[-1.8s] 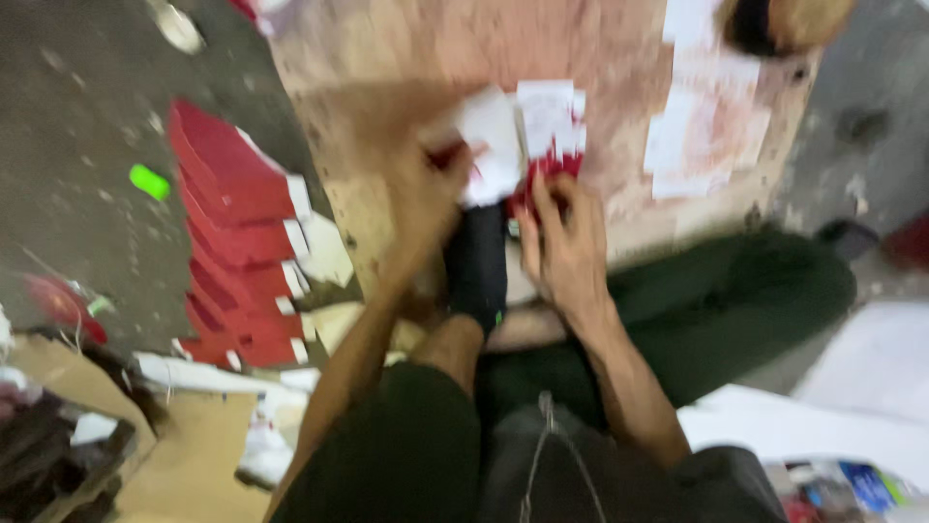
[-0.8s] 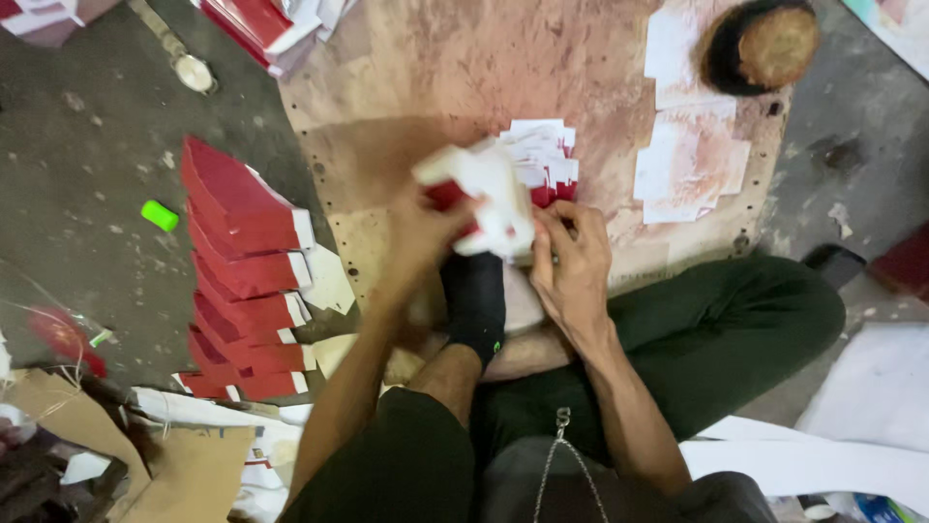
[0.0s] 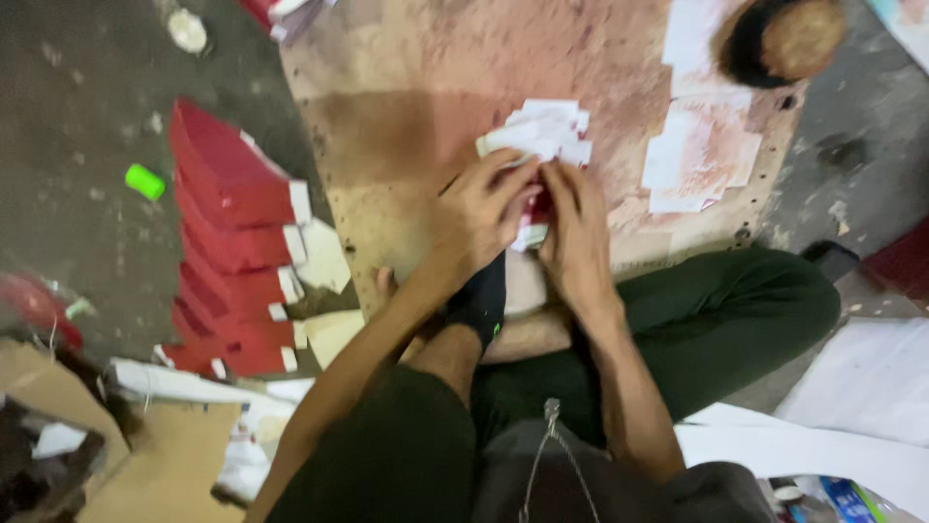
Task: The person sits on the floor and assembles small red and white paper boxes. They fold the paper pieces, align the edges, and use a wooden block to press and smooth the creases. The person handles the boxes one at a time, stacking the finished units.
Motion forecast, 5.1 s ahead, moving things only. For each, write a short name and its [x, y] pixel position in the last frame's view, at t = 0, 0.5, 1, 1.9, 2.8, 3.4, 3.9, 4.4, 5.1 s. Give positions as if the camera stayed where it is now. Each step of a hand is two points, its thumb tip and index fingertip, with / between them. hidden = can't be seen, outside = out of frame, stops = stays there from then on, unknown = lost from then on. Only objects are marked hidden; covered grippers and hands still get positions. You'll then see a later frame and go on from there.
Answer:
stack of red and white box blanks: [537, 171] [538, 169] [515, 147] [522, 180] [577, 193] [590, 150] [546, 188] [552, 203] [523, 193]
left hand: [528, 194]/[536, 159] [533, 215]/[503, 111] [534, 167]/[527, 68] [514, 172]/[520, 149] [574, 232]/[570, 144] [549, 227]/[585, 149] [540, 205]/[538, 175] [523, 232]/[524, 170] [526, 200]/[525, 127]
right hand: [560, 207]/[552, 163] [572, 155]/[603, 110] [517, 198]/[550, 144] [553, 176]/[576, 133] [671, 245]/[644, 132] [526, 313]/[565, 200] [587, 191]/[622, 129] [562, 215]/[651, 130] [575, 144]/[590, 110]

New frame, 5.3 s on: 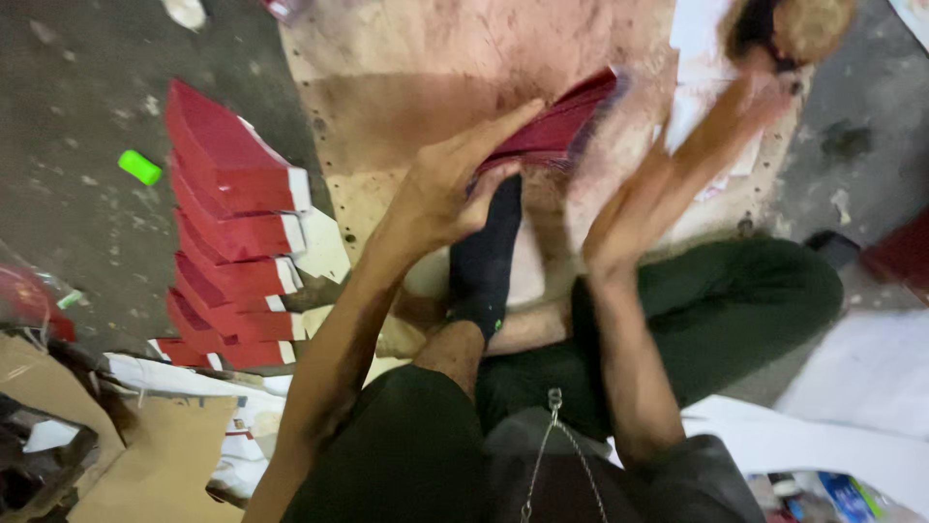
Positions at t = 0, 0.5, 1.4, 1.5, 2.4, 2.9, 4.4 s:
stack of red and white box blanks: [552, 131] [516, 131] [519, 128] [520, 155] [509, 172] [512, 170] [532, 195]
left hand: [507, 189]/[525, 121] [517, 205]/[480, 102] [504, 139]/[499, 101] [501, 133]/[493, 99] [490, 139]/[495, 132] [500, 173]/[500, 143] [516, 184]/[524, 155]
right hand: [580, 145]/[666, 87] [595, 198]/[625, 84] [524, 169]/[573, 101] [523, 167]/[580, 105] [513, 175]/[533, 116] [527, 188]/[555, 117] [533, 169]/[545, 126]

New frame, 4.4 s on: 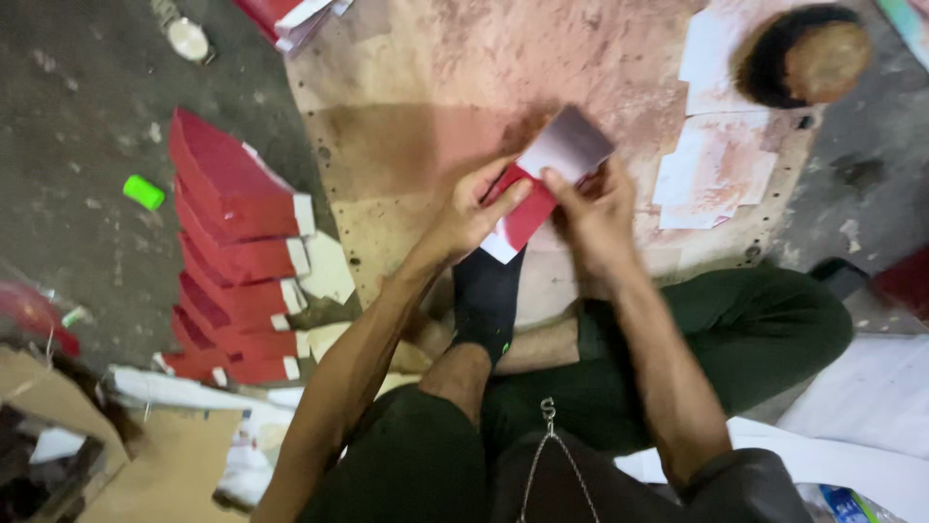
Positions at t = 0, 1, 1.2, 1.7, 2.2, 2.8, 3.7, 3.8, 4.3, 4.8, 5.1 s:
stack of red and white box blanks: [540, 182] [548, 49] [546, 41] [588, 87] [591, 62] [615, 21] [637, 40] [637, 51] [590, 149] [580, 137] [584, 105]
round wooden pressing block: [806, 57] [806, 57] [806, 57] [806, 57] [806, 57] [806, 57] outside outside outside outside [712, 184]
left hand: [524, 170]/[531, 139] [467, 108]/[498, 64] [468, 107]/[497, 52] [527, 108]/[552, 57] [586, 60]/[590, 18] [562, 93]/[593, 39] [579, 83]/[609, 31] [574, 79]/[611, 30] [526, 184]/[570, 148] [544, 167]/[541, 99] [550, 140]/[531, 41]
right hand: [543, 155]/[556, 109] [599, 41]/outside [603, 36]/outside [540, 153]/[584, 86] [533, 122]/[632, 35] [614, 71]/[758, 14] outside outside outside [804, 202]/outside [651, 151]/[725, 96]

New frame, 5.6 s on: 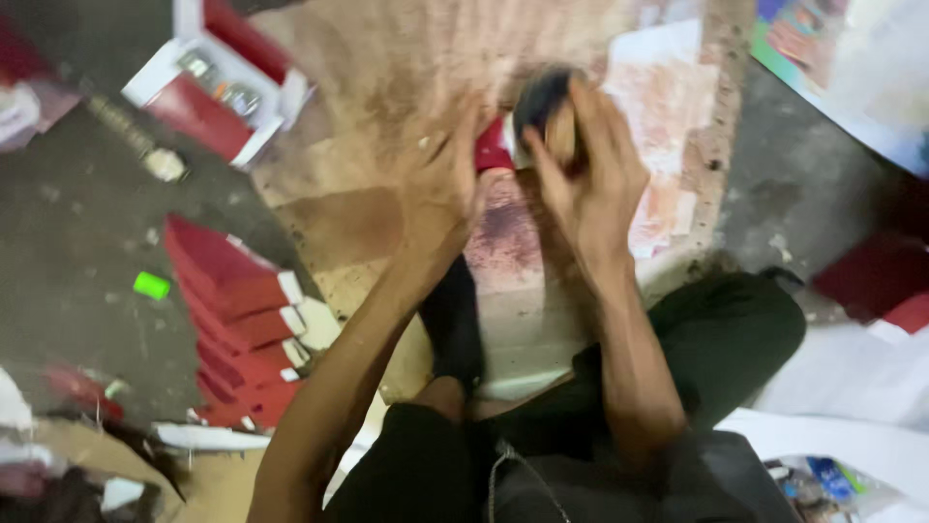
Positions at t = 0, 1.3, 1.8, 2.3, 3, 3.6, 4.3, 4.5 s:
stack of red and white box blanks: [501, 142] [516, 152] [537, 144] [513, 136] [524, 128] [574, 139] [599, 148] [615, 148]
stack of red and white box blanks: hidden hidden hidden hidden hidden [516, 148] [356, 198] [356, 198]
round wooden pressing block: [556, 116] [584, 132] [589, 171] [616, 142] [554, 142] hidden hidden hidden
left hand: [504, 176]/[481, 106] [503, 170]/[473, 95] [506, 173]/[478, 101] [505, 181]/[474, 114] [502, 178]/[492, 131] [479, 173]/[471, 127] [560, 163]/[590, 109] [557, 151]/[589, 104]
right hand: [547, 157]/[590, 111] [556, 153]/[584, 114] [554, 187]/[583, 142] [589, 153]/[633, 115] [559, 172]/[584, 136] [503, 198]/[618, 101] [694, 229]/[751, 177] [796, 277]/[827, 246]

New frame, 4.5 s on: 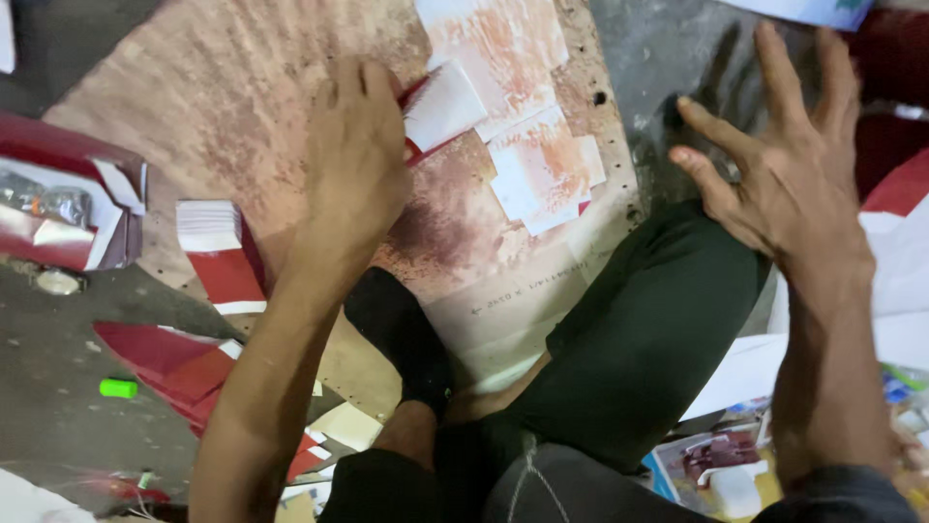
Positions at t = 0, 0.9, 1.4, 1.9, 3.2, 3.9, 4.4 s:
stack of red and white box blanks: [436, 113] [376, 313] [408, 236] [381, 282] [389, 271] stops
left hand: [381, 144]/[380, 84] [375, 312]/[359, 278] [371, 268]/[369, 232] [355, 303]/[362, 260] [411, 312]/[378, 277] stops
right hand: [678, 163]/[699, 114] [411, 290]/[414, 276] [404, 247]/[423, 248] [436, 202]/[441, 178] [402, 243]/[403, 220] [396, 247]/[397, 219] [392, 259]/[398, 231]

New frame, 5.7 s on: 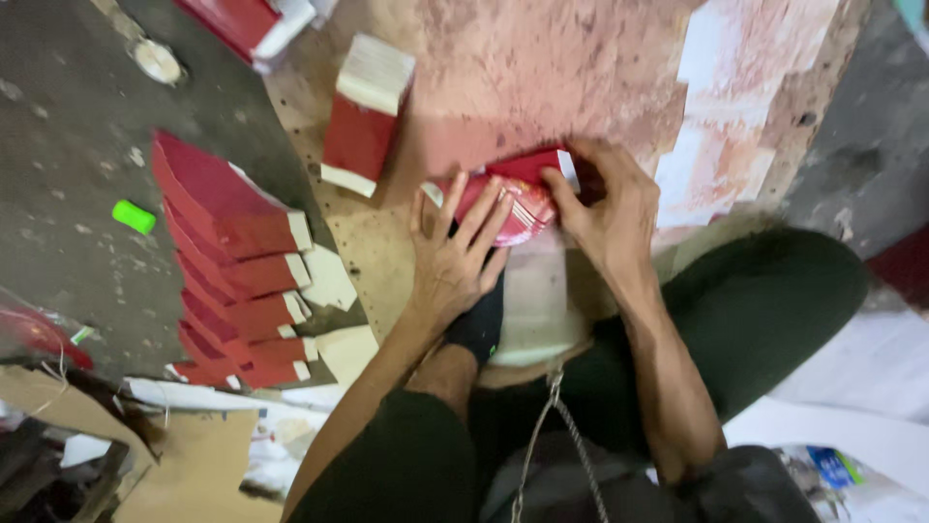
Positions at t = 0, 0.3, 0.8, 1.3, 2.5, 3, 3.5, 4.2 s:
stack of red and white box blanks: [515, 196] [515, 199] [509, 189] [509, 187] [506, 182] [506, 179] [500, 190] [498, 199]
left hand: [507, 243]/[506, 194] [508, 243]/[504, 196] [505, 242]/[503, 193] [504, 240]/[499, 191] [509, 238]/[496, 188] [505, 243]/[491, 188] [507, 238]/[487, 185] [496, 239]/[483, 193]
right hand: [540, 176]/[564, 147] [547, 172]/[565, 149] [538, 176]/[556, 151] [536, 169]/[550, 146] [535, 174]/[550, 148] [529, 167]/[548, 143] [529, 167]/[542, 141] [521, 174]/[542, 142]

